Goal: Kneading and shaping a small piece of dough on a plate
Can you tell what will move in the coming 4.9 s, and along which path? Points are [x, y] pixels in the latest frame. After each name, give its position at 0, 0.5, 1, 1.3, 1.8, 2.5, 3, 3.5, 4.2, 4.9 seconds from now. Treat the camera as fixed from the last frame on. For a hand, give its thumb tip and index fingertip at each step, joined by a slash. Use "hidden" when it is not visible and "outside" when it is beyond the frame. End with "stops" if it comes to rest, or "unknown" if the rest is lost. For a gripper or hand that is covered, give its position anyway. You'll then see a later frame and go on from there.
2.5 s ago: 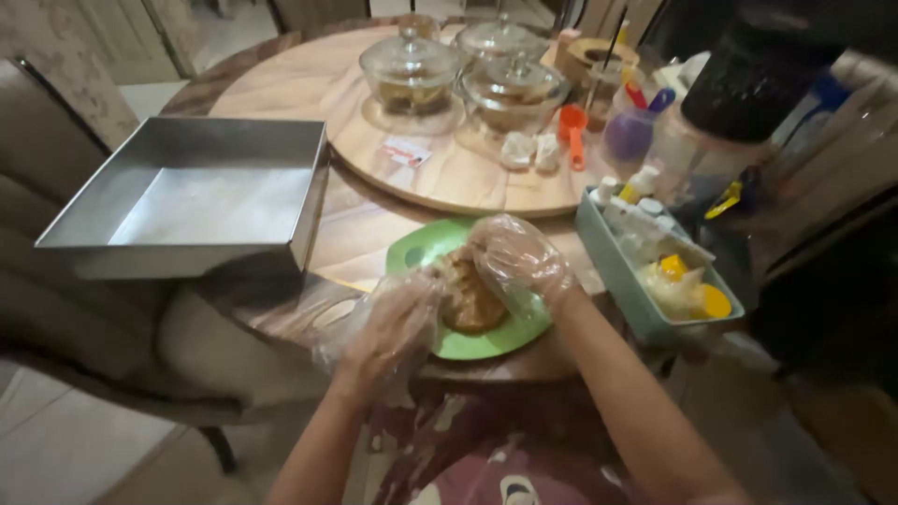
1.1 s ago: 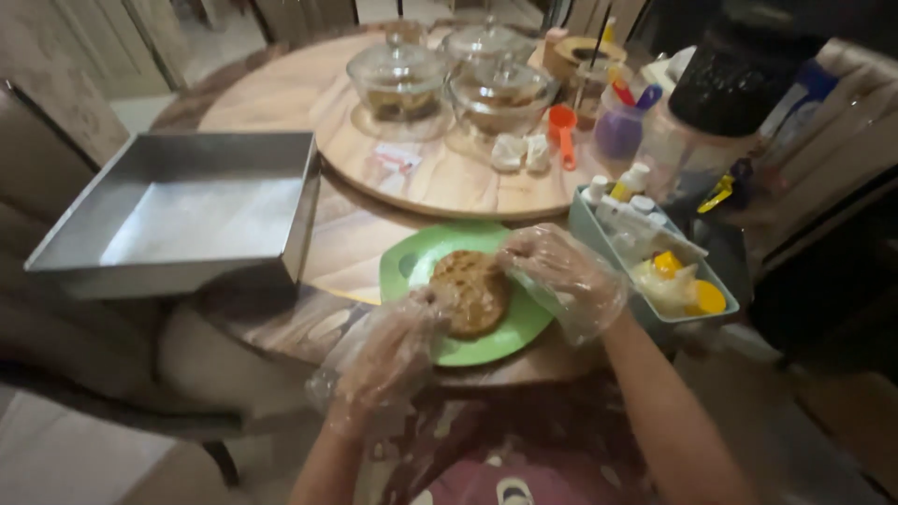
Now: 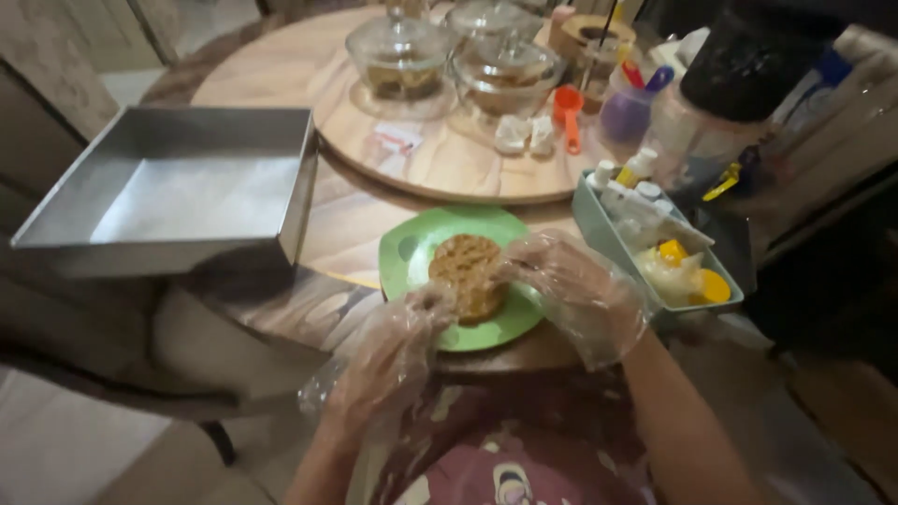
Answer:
left hand: [434, 327]/[457, 326] [433, 310]/[460, 329] [441, 337]/[469, 319] [453, 353]/[476, 324] [440, 321]/[452, 323] [443, 308]/[457, 313] [379, 244]/[409, 242] [389, 247]/[416, 241] [458, 281]/[444, 268] [475, 278]/[463, 247]
right hand: [489, 272]/[507, 288] [488, 271]/[484, 279] [486, 293]/[485, 308] [504, 319]/[476, 309] [520, 297]/[513, 301] [477, 292]/[450, 293] [468, 307]/[458, 279] [451, 280]/[446, 264] [454, 261]/[469, 235] [449, 249]/[455, 230]

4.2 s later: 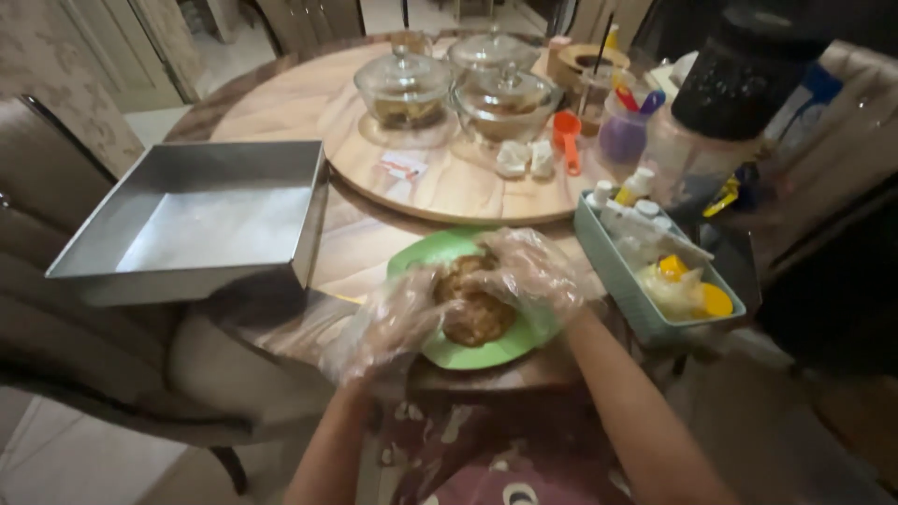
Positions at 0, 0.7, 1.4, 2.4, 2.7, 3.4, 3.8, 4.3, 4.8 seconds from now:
left hand: [461, 301]/[448, 289] [478, 298]/[466, 268] [478, 256]/[477, 259] [475, 256]/[475, 255] [468, 254]/[473, 255] [467, 291]/[456, 276] [464, 290]/[458, 279] [464, 287]/[463, 283] [464, 276]/[472, 277]
right hand: [458, 282]/[472, 256] [452, 270]/[459, 252] [475, 247]/[477, 250] [485, 236]/[484, 242] [481, 247]/[483, 251] [468, 281]/[477, 274] [468, 283]/[480, 273] [459, 281]/[470, 270] [450, 300]/[454, 269]

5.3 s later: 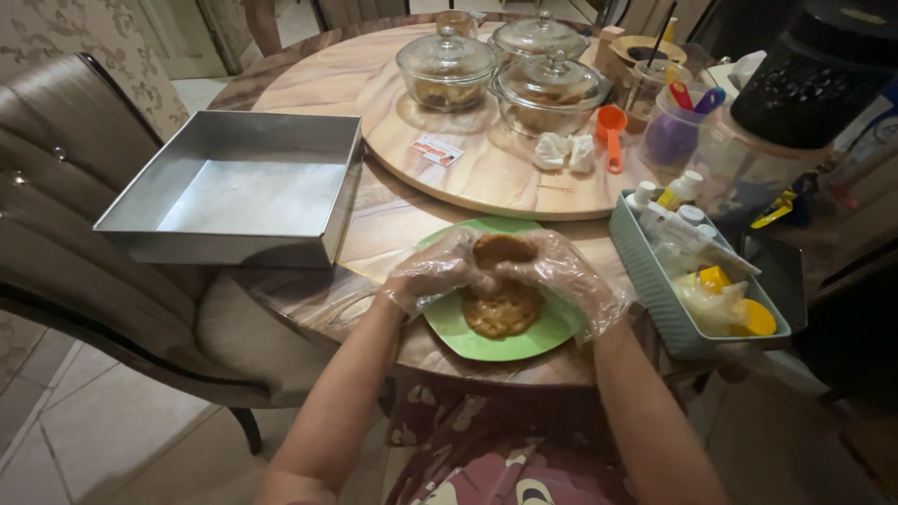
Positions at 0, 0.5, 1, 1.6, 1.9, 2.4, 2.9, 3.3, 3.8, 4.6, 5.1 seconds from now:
brown dough: [502, 286] [498, 287] [500, 288] [500, 289] [502, 289] [496, 289] [500, 287] [502, 286] [496, 273] [494, 270] [493, 264]
left hand: [514, 291]/[525, 263] [502, 276]/[498, 255] [496, 262]/[491, 255] [504, 257]/[504, 253] [500, 262]/[499, 260] [486, 284]/[486, 265] [499, 310]/[508, 261] [500, 305]/[513, 258] [503, 302]/[508, 255] [501, 295]/[506, 252] [498, 282]/[504, 229]
right hand: [475, 270]/[485, 265] [494, 246]/[492, 255] [480, 266]/[486, 253] [506, 251]/[512, 247] [507, 255]/[508, 254] [505, 280]/[509, 264] [492, 278]/[498, 259] [488, 295]/[490, 260] [487, 302]/[495, 241] [483, 276]/[494, 223] [477, 302]/[488, 228]

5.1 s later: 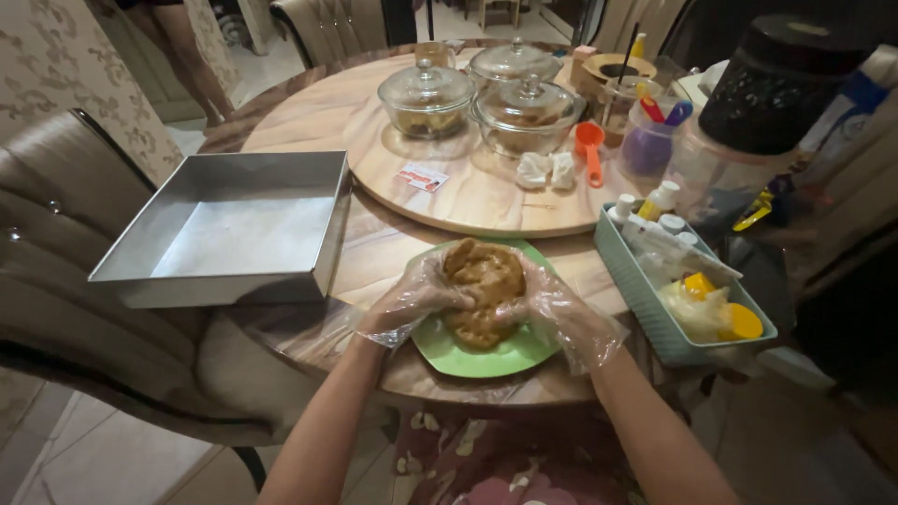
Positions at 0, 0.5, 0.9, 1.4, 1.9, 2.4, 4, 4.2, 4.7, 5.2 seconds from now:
brown dough: [483, 293] [482, 305] [476, 310] [483, 299] [475, 293] [482, 292] [475, 288] [476, 283] stops
left hand: [488, 311]/[491, 258] [474, 275]/[474, 277] [472, 281]/[475, 260] [471, 324]/[473, 316] [452, 324]/[453, 330] [476, 303]/[457, 300] [461, 299]/[460, 295] [454, 281]/[463, 264] [466, 282]/[471, 280] [461, 297]/[457, 254]
right hand: [470, 332]/[476, 257] [479, 323]/[486, 263] [475, 362]/[467, 304] [483, 341]/[468, 312] [485, 315]/[480, 306] [485, 298]/[475, 273] [498, 302]/[484, 284] [494, 285]/[485, 266] [473, 306]/[466, 267] [467, 288]/[469, 264]

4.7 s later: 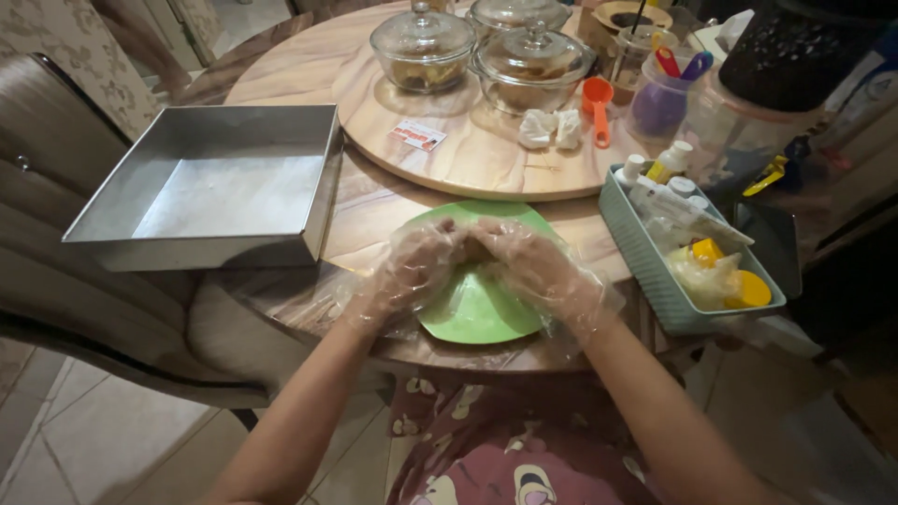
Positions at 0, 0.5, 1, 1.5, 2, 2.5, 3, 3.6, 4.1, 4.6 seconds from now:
left hand: [470, 240]/[475, 238] [466, 255]/[461, 211] [471, 261]/[463, 245] [472, 275]/[469, 257] [483, 249]/[481, 235] [470, 272]/[464, 247] [469, 267]/[478, 234] [456, 250]/[457, 241] [470, 261]/[469, 247] [466, 240]/[466, 249]
right hand: [476, 266]/[469, 225] [471, 247]/[473, 222] [464, 252]/[485, 239] [470, 261]/[476, 243] [475, 237]/[479, 239] [499, 260]/[504, 254] [461, 269]/[451, 236] [468, 256]/[461, 233] [474, 246]/[468, 240] [476, 269]/[483, 231]

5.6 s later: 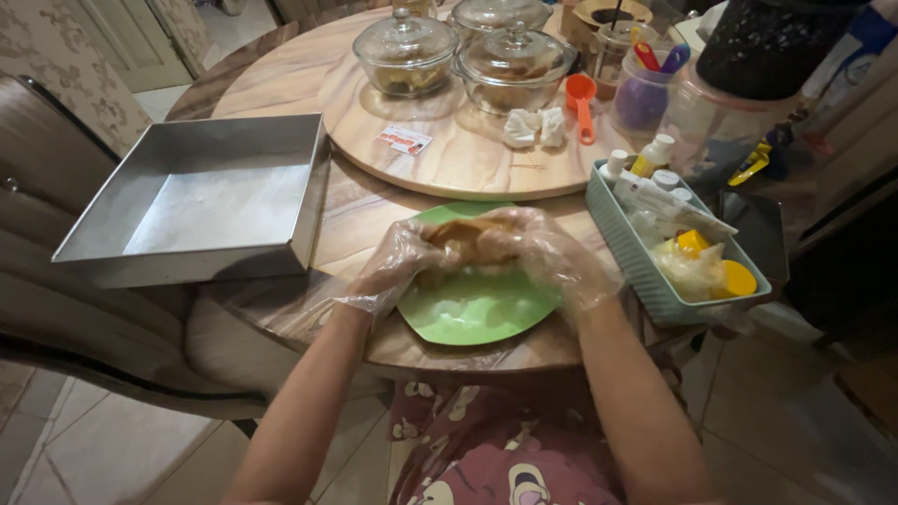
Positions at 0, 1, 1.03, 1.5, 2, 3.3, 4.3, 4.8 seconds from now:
brown dough: [470, 240] [453, 255] [452, 255] [457, 261] [464, 258] [465, 248] [450, 268] [452, 268]
left hand: [460, 268]/[456, 260] [461, 244]/[458, 232] [459, 245]/[458, 233] [462, 245]/[468, 242] [447, 254]/[447, 239] [442, 264]/[447, 244] [454, 250]/[452, 242] [437, 281]/[439, 245]
right hand: [473, 240]/[465, 226] [468, 223]/[463, 210] [467, 225]/[462, 210] [461, 235]/[456, 223] [482, 241]/[482, 242] [471, 251]/[465, 239] [463, 256]/[461, 260] [460, 273]/[445, 253]

